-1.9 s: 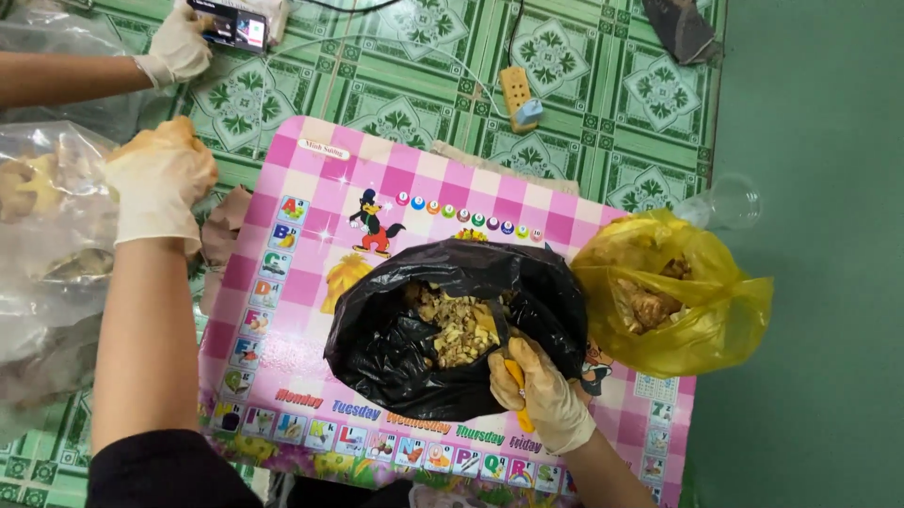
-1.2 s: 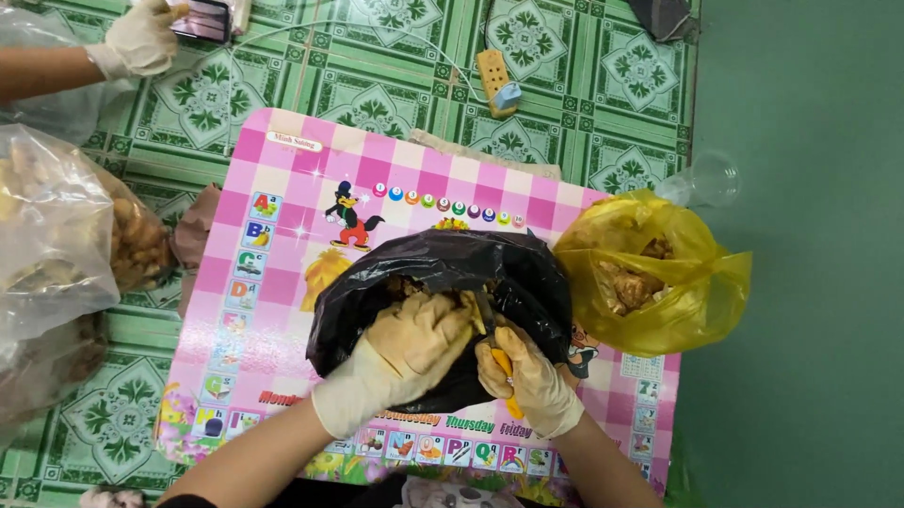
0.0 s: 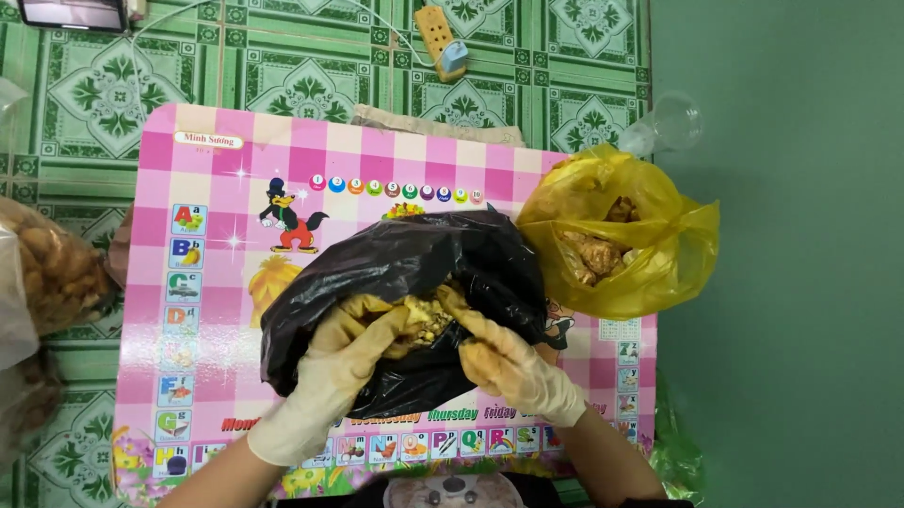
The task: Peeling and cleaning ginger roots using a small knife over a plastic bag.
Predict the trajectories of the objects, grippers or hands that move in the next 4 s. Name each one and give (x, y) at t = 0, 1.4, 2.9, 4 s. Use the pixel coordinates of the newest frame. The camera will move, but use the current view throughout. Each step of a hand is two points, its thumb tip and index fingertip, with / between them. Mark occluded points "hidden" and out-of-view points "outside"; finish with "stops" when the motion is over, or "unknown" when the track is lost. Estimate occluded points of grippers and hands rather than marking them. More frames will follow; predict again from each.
small knife with yellow handle: (459, 325) (429, 348) (447, 349) (446, 308)
left hand: (403, 322)/(411, 301) (412, 337)/(428, 317) (395, 328)/(416, 321) (381, 342)/(419, 341)
right hand: (479, 353)/(462, 316) (446, 362)/(445, 311) (463, 365)/(455, 315) (465, 334)/(449, 286)

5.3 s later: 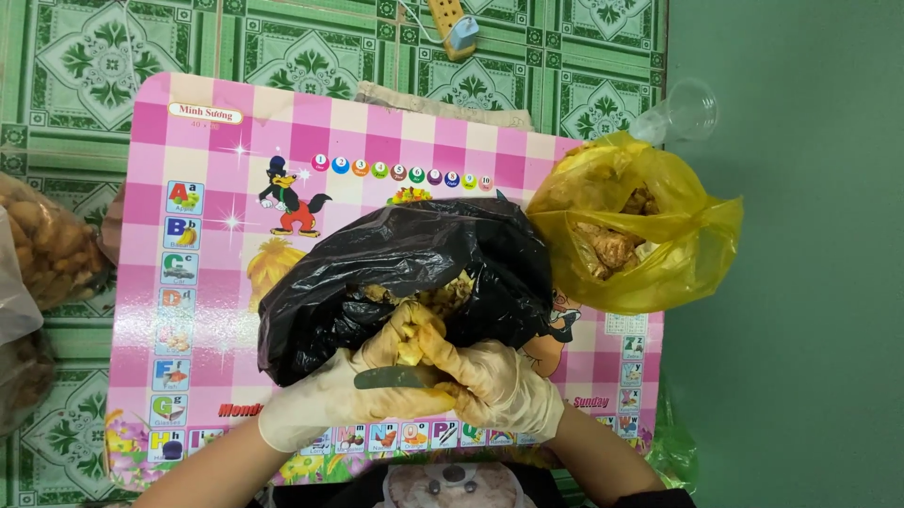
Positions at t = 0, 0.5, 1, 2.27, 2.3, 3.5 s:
small knife with yellow handle: (414, 380) (410, 373) (419, 363) (461, 325) (459, 326) (424, 308)
partly peeled ginger piece: (411, 347) (412, 352) (403, 371) (394, 398) (394, 395) (405, 485)
black plastic bag of peels: (405, 298) (405, 298) (405, 298) (402, 315) (403, 314) (402, 329)
left hand: (439, 326)/(418, 330) (410, 366)/(437, 381) (387, 393)/(387, 373) (381, 388)/(379, 395) (386, 389)/(382, 390) (391, 470)/(391, 473)
right hand: (442, 386)/(425, 334) (436, 386)/(423, 342) (431, 380)/(429, 334) (475, 353)/(463, 289) (473, 357)/(463, 300) (437, 331)/(452, 282)

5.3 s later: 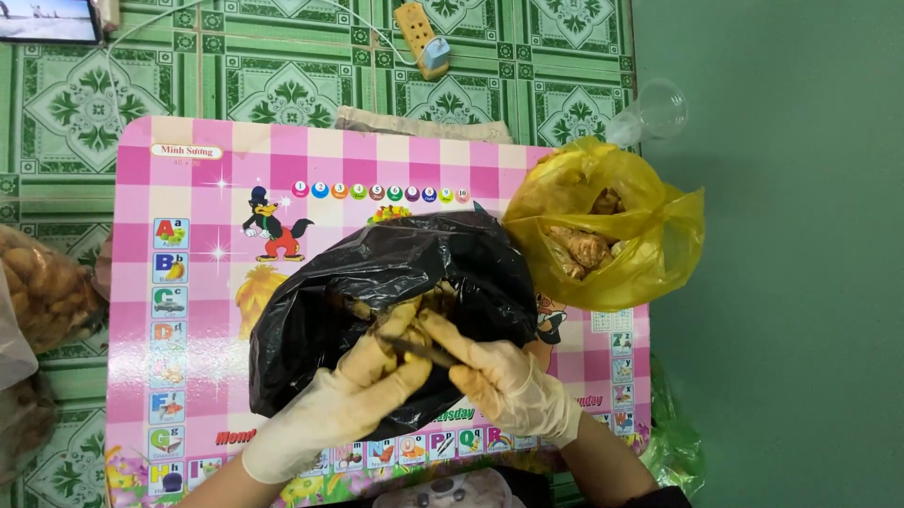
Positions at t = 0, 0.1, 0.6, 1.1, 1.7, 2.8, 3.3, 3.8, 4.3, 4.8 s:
small knife with yellow handle: (432, 354) (428, 365) (423, 374) (424, 362) (417, 370) (440, 315) (439, 326) (421, 362) (424, 358) (423, 353)
partly peeled ginger piece: (410, 343) (401, 346) (403, 351) (403, 342) (412, 344) (395, 328) (395, 330) (402, 342) stops
left hand: (415, 370)/(427, 330) (416, 376)/(403, 300) (419, 379)/(407, 340) (409, 374)/(415, 321) (406, 377)/(411, 329) (391, 349)/(400, 301) (398, 350)/(401, 313) (400, 362)/(412, 341) (401, 361)/(397, 329) (402, 358)/(393, 325)
right hand: (455, 372)/(430, 318) (450, 382)/(425, 321) (445, 385)/(417, 341) (446, 377)/(436, 312) (433, 380)/(425, 326) (457, 335)/(442, 297) (450, 350)/(444, 303) (440, 375)/(432, 321) stops

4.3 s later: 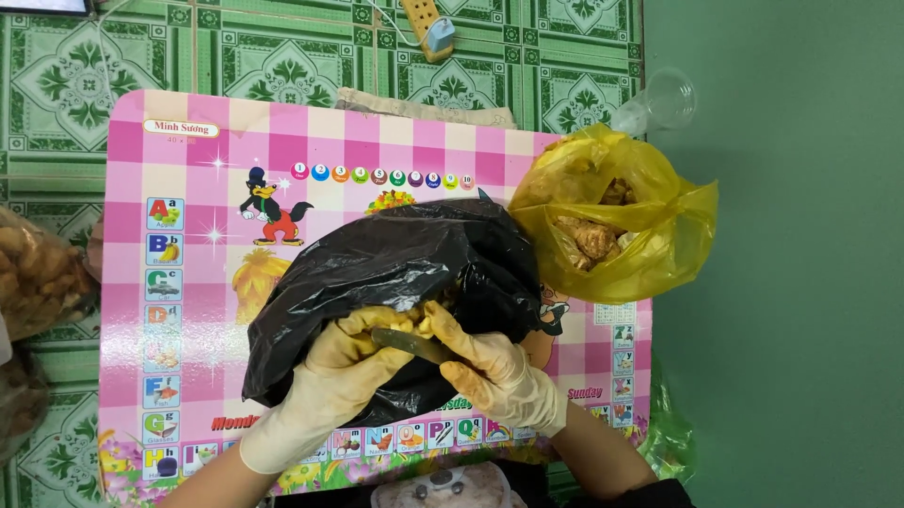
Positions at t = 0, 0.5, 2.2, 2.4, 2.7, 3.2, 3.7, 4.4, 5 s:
small knife with yellow handle: (429, 350) (428, 345) (435, 324) (435, 333) (439, 335) (433, 337) (427, 340) (459, 305) (434, 336)
partly peeled ginger piece: (407, 326) (406, 327) (398, 322) (401, 325) (402, 332) (405, 346) (400, 346) (401, 322) (407, 342)
left hand: (405, 352)/(401, 319) (405, 349)/(397, 316) (399, 337)/(397, 313) (404, 341)/(399, 314) (410, 342)/(396, 326) (410, 348)/(402, 342) (410, 346)/(401, 341) (400, 341)/(399, 313) (415, 348)/(406, 335)
right hand: (447, 365)/(439, 315) (448, 363)/(440, 310) (446, 338)/(431, 314) (453, 355)/(439, 305) (462, 336)/(450, 330) (447, 349)/(433, 311) (437, 353)/(439, 312) (483, 305)/(461, 283) (445, 357)/(440, 305)

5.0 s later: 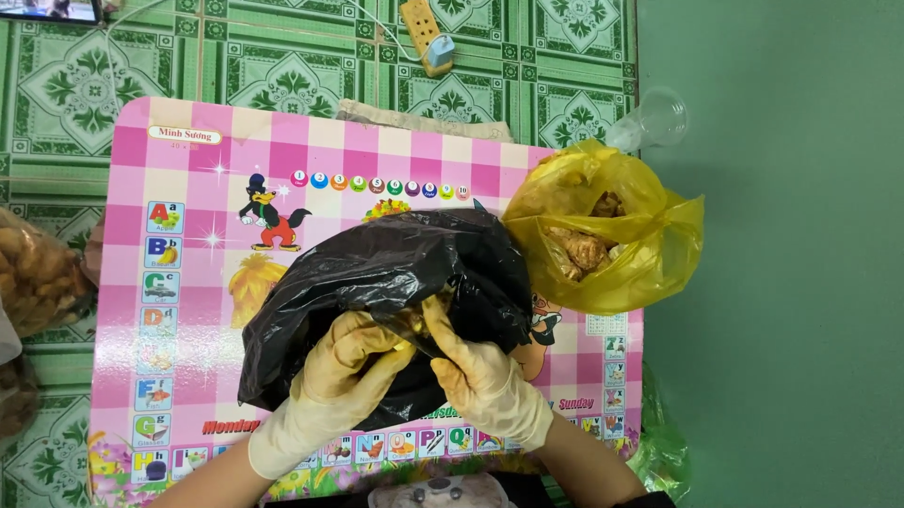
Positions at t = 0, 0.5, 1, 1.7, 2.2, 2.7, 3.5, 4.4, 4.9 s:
small knife with yellow handle: (425, 343) (425, 339) (421, 345) (410, 373) (402, 368) (435, 314) (421, 333) (414, 351) (419, 364)
partly peeled ginger piece: (398, 347) (389, 333) (399, 329) (404, 351) (395, 350) (398, 336) stops
left hand: (406, 353)/(397, 341) (398, 337)/(390, 325) (388, 339)/(396, 316) (393, 343)/(414, 332) (386, 350)/(414, 336) (383, 326)/(410, 310) (396, 350)/(407, 324) (405, 349)/(411, 328) (406, 359)/(403, 322)
right hand: (436, 363)/(432, 312) (439, 346)/(427, 307) (440, 367)/(439, 305) (432, 386)/(426, 335) (431, 375)/(409, 342) (457, 338)/(442, 297) (437, 352)/(428, 316) (433, 369)/(424, 320) (439, 377)/(431, 329)

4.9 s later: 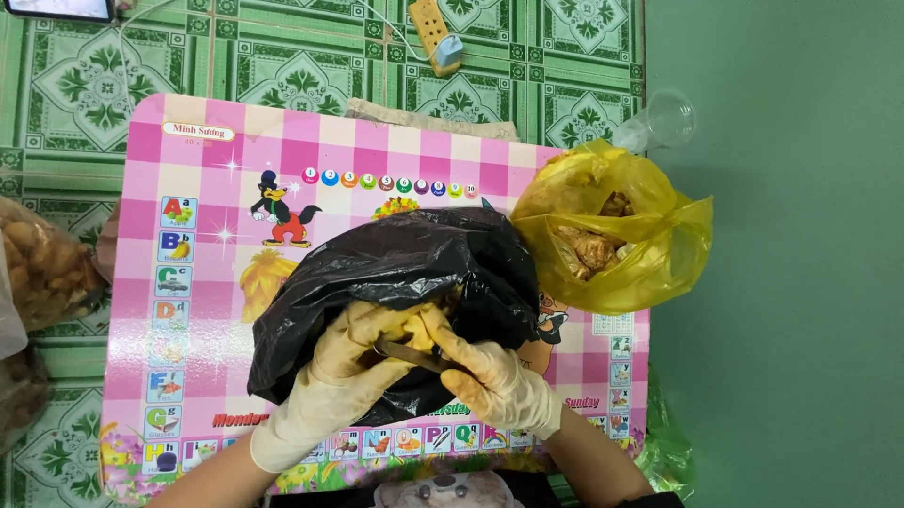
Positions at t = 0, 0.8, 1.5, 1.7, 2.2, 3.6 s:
small knife with yellow handle: (428, 361) (427, 359) (422, 375) (392, 392) (387, 390) (382, 380)
partly peeled ginger piece: (412, 332) (397, 338) (397, 344) (392, 360) (399, 362) (402, 355)
left hand: (415, 355)/(414, 319) (414, 377)/(396, 329) (372, 341)/(392, 316) (387, 329)/(410, 324) (391, 331)/(409, 337) (393, 320)/(418, 347)
right hand: (448, 374)/(440, 327) (449, 350)/(419, 333) (438, 387)/(424, 336) (422, 396)/(411, 353) (418, 395)/(397, 357) (409, 387)/(388, 359)

